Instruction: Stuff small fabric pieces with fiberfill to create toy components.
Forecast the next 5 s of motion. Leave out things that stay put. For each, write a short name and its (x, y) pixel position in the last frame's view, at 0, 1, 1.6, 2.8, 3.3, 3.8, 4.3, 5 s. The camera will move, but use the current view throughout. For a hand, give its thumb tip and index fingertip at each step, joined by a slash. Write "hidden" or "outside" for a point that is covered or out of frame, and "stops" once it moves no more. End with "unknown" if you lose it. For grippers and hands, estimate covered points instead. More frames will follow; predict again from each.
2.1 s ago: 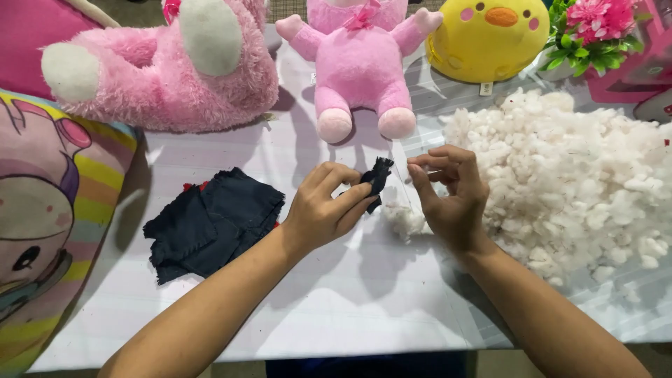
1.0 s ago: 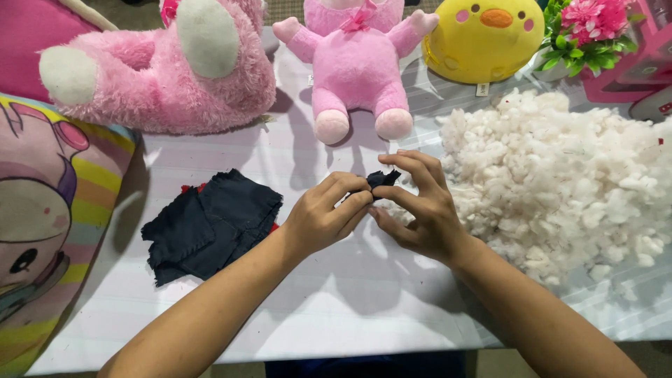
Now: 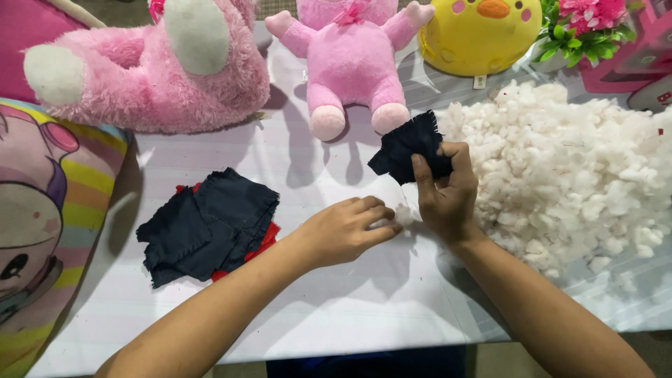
small dark navy fabric pouch: (410, 149) (376, 158) (387, 149) (410, 132) (404, 134) (384, 148) (389, 190) (384, 180)
small white fiberfill tuft: hidden hidden hidden hidden hidden (315, 143) (386, 173) (381, 179)
left hand: (383, 229)/(393, 229) (360, 196)/(365, 201) (362, 200)/(371, 200) (349, 204)/(354, 209) (341, 210)/(356, 211) (309, 150)/(317, 133) (379, 175)/(387, 175) (373, 191)/(383, 180)
right hand: (424, 156)/(434, 163) (381, 181)/(385, 168) (405, 162)/(402, 162) (410, 158)/(422, 142) (407, 160)/(415, 142) (389, 173)/(397, 154) (380, 189)/(380, 181) (389, 186)/(391, 181)

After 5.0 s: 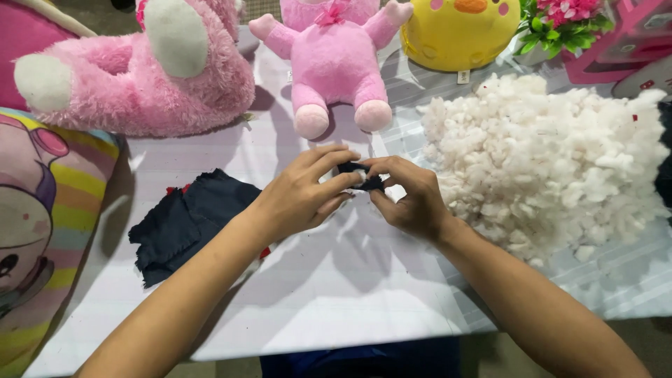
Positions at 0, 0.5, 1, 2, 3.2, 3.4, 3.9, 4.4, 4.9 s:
small dark navy fabric pouch: (363, 177) (360, 185) (355, 195) (362, 188) (333, 177) (334, 180) (335, 176) (336, 184) (334, 190)
left hand: (352, 188)/(361, 177) (348, 187)/(352, 185) (351, 189)/(355, 179) (349, 192)/(359, 179) (307, 161)/(318, 169) (309, 160)/(318, 175) (333, 173)/(318, 176) (341, 183)/(327, 181) (340, 186)/(333, 182)
right hand: (370, 184)/(371, 179) (362, 192)/(357, 180) (368, 182)/(355, 179) (360, 198)/(362, 178) (362, 212)/(365, 183) (370, 220)/(364, 208) (380, 210)/(364, 193) (370, 179)/(363, 169) (370, 174)/(362, 167)

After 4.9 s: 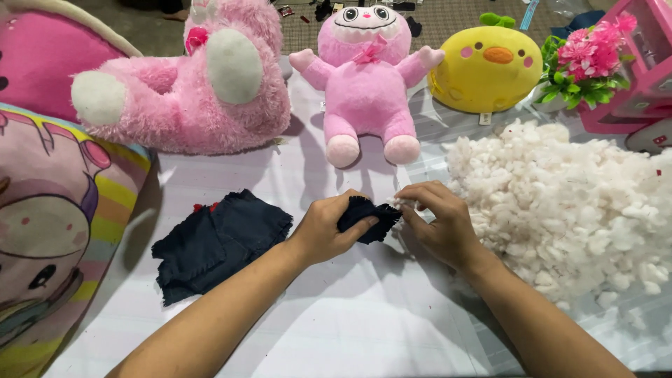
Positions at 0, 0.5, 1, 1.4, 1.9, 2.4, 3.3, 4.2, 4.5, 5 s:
small white fiberfill tuft: (397, 204) (400, 202) (411, 203) (410, 204) (411, 213) (411, 196) (393, 222) (403, 216) (406, 205) (404, 220)
left hand: (375, 215)/(368, 210) (375, 216)/(368, 211) (372, 211)/(372, 196) (368, 205)/(377, 198) (372, 217)/(375, 184) (376, 219)/(376, 202) (378, 224)/(382, 205) (376, 215)/(379, 215) (374, 216)/(382, 212) (381, 221)/(388, 224)
right hand: (400, 205)/(394, 197) (402, 200)/(401, 191) (410, 206)/(399, 195) (404, 204)/(394, 197) (407, 206)/(397, 205) (416, 193)/(417, 179) (397, 222)/(393, 218) (403, 211)/(392, 213) (414, 200)/(399, 202) (390, 218)/(381, 216)

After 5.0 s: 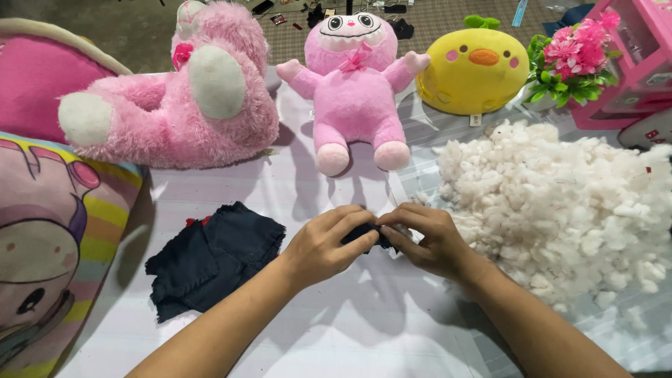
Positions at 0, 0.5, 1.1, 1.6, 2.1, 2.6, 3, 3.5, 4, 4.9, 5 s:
small white fiberfill tuft: (397, 228) (402, 222) (408, 215) (378, 227) (381, 226) (375, 225) (374, 227) (374, 231) hidden hidden hidden
right hand: (382, 227)/(373, 225) (383, 223)/(376, 223) (393, 212)/(396, 211) (380, 230)/(380, 233) (383, 228)/(375, 224) (391, 229)/(375, 226) (385, 231)/(374, 233) (385, 230)/(374, 232) (372, 242)/(372, 230) (377, 235)/(377, 232) (378, 234)/(376, 229)

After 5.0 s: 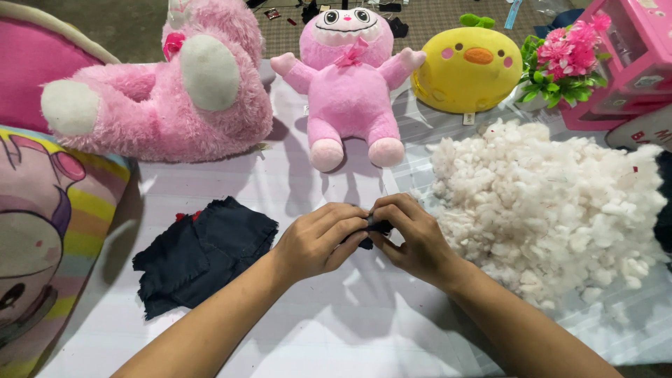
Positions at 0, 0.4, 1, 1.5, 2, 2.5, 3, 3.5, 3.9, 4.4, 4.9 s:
small dark navy fabric pouch: (374, 231) (375, 231) (372, 229) (369, 225) (369, 226) (370, 223) (345, 199) (339, 194) (334, 198) (372, 206) (377, 228)
small white fiberfill tuft: hidden hidden hidden hidden hidden hidden hidden hidden hidden (404, 190) (380, 222)
left hand: (366, 230)/(367, 225) (364, 223)/(369, 223) (363, 226)/(366, 222) (364, 227)/(360, 226) (369, 228)/(368, 222) (366, 227)/(365, 223) (338, 198)/(335, 184) (334, 186)/(328, 174) (330, 187)/(331, 177) (368, 210)/(371, 204) (375, 224)/(379, 222)
right hand: (373, 227)/(372, 222) (374, 226)/(372, 222) (370, 229)/(370, 223) (370, 228)/(372, 227) (374, 227)/(372, 224) (376, 225)/(370, 223) (387, 207)/(415, 161) (401, 192)/(400, 177) (395, 201)/(389, 186) (404, 193)/(411, 185) (380, 221)/(379, 225)

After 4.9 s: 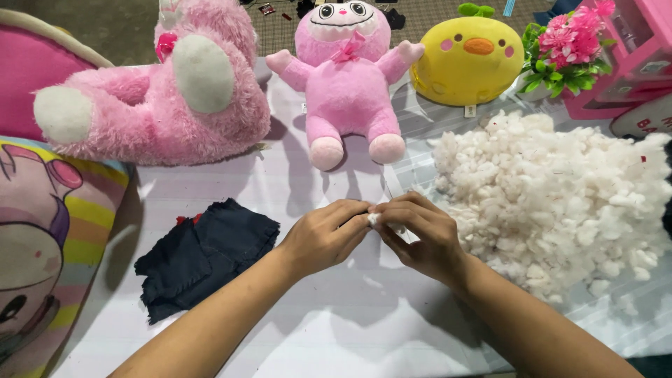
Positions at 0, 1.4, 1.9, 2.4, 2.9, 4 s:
small dark navy fabric pouch: (372, 225) (370, 228) (368, 231) (365, 230) (356, 221) (366, 218)
small white fiberfill tuft: (375, 219) (371, 215) (370, 217) (370, 216) (372, 207) (373, 205)
left hand: (370, 221)/(374, 219) (369, 219)/(369, 219) (366, 221)/(366, 220) (367, 220)/(366, 218) (358, 186)/(354, 160) (365, 135)/(344, 71)
right hand: (375, 218)/(374, 222) (377, 220)/(374, 214) (378, 219)/(371, 217) (373, 222)/(363, 217) (374, 213)/(371, 208) (378, 208)/(373, 204)

